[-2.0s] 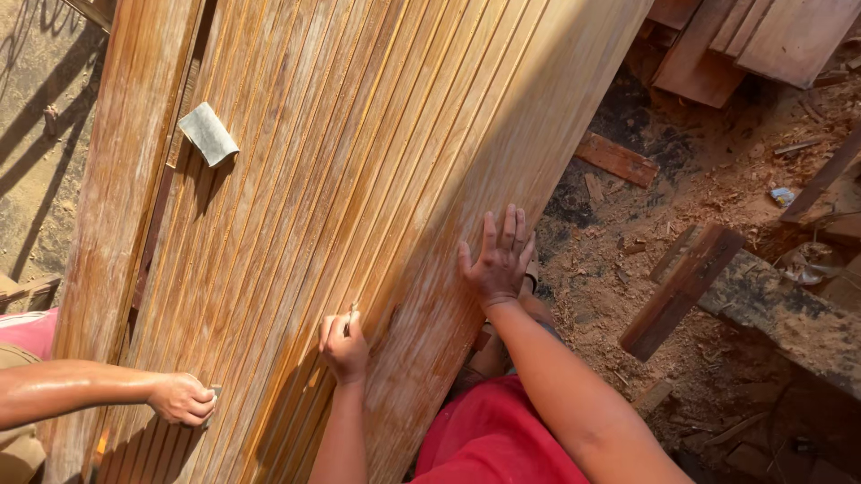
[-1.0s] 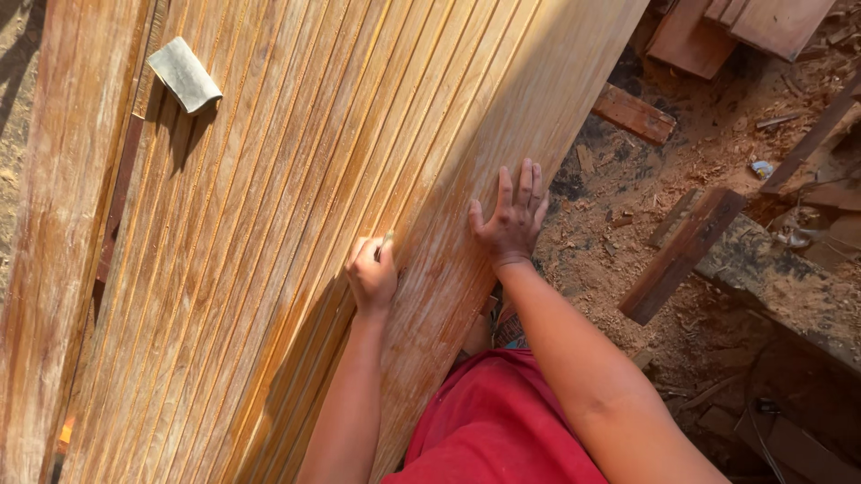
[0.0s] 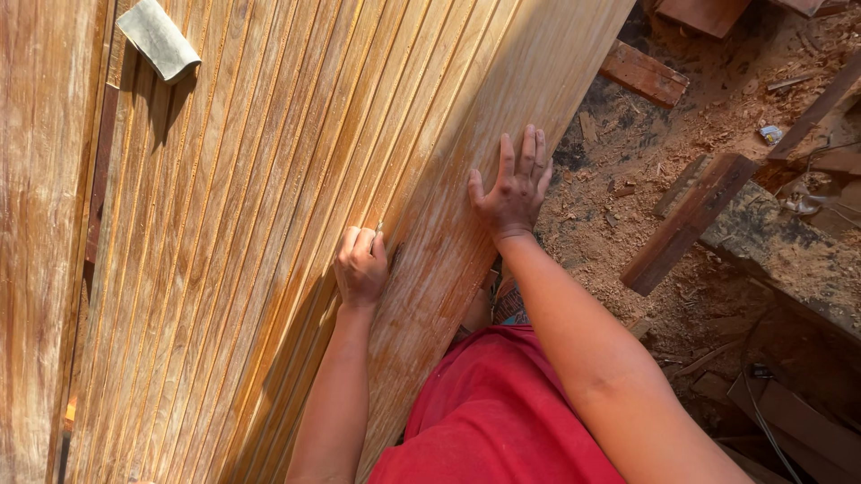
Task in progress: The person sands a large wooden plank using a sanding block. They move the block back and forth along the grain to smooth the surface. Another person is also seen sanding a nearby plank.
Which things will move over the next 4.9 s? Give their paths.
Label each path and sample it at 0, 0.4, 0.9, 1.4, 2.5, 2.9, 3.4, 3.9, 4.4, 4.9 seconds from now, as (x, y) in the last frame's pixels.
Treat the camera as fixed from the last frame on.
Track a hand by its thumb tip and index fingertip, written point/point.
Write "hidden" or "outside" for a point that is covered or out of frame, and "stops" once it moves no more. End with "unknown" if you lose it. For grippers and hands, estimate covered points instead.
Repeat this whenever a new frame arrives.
small folded sandpaper piece: (379, 230) (377, 235) (381, 229) (385, 213) (431, 118) (428, 122) (446, 79) (438, 99) (426, 122) (350, 282)
left hand: (378, 230)/(374, 237) (376, 230)/(376, 236) (381, 218)/(381, 224) (385, 206)/(385, 215) (430, 119)/(428, 126) (430, 116)/(428, 126) (448, 78)/(446, 86) (443, 85)/(441, 93) (425, 127)/(422, 131) (355, 275)/(353, 276)
right hand: (476, 173)/(507, 136) (475, 173)/(507, 135) (478, 173)/(509, 137) (476, 172)/(507, 135) (478, 174)/(509, 138) (477, 173)/(510, 137) (478, 176)/(510, 137) (481, 172)/(513, 132) (479, 173)/(510, 134) (468, 194)/(489, 151)

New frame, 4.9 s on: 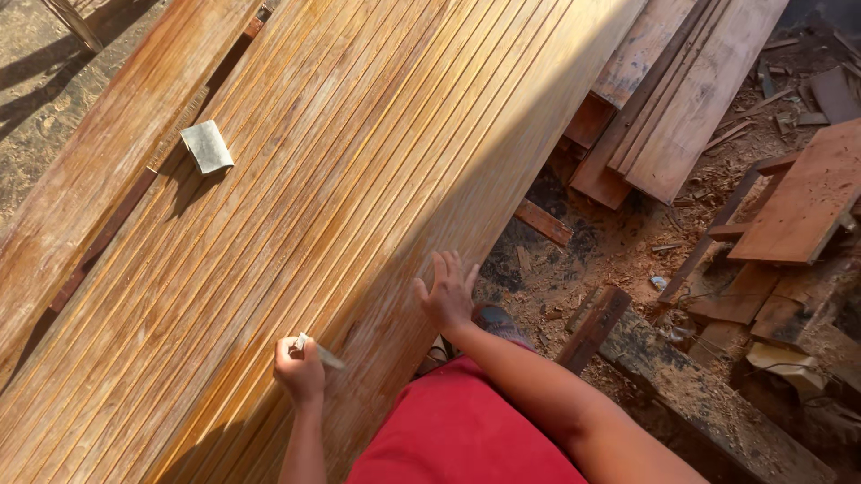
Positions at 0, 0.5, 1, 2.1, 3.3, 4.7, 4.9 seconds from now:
small folded sandpaper piece: (304, 347) (400, 298) (474, 255) (519, 54) (506, 62) (473, 125) (469, 125)
left hand: (310, 341)/(308, 342) (386, 302)/(384, 304) (464, 265)/(466, 270) (470, 205)/(453, 212) (468, 227)/(453, 227) (470, 210)/(446, 219) (468, 210)/(445, 219)
right hand: (414, 283)/(433, 254) (410, 306)/(408, 303) (487, 261)/(480, 259) (519, 52)/(515, 52) (511, 53)/(505, 56) (475, 120)/(467, 122) (472, 132)/(462, 129)

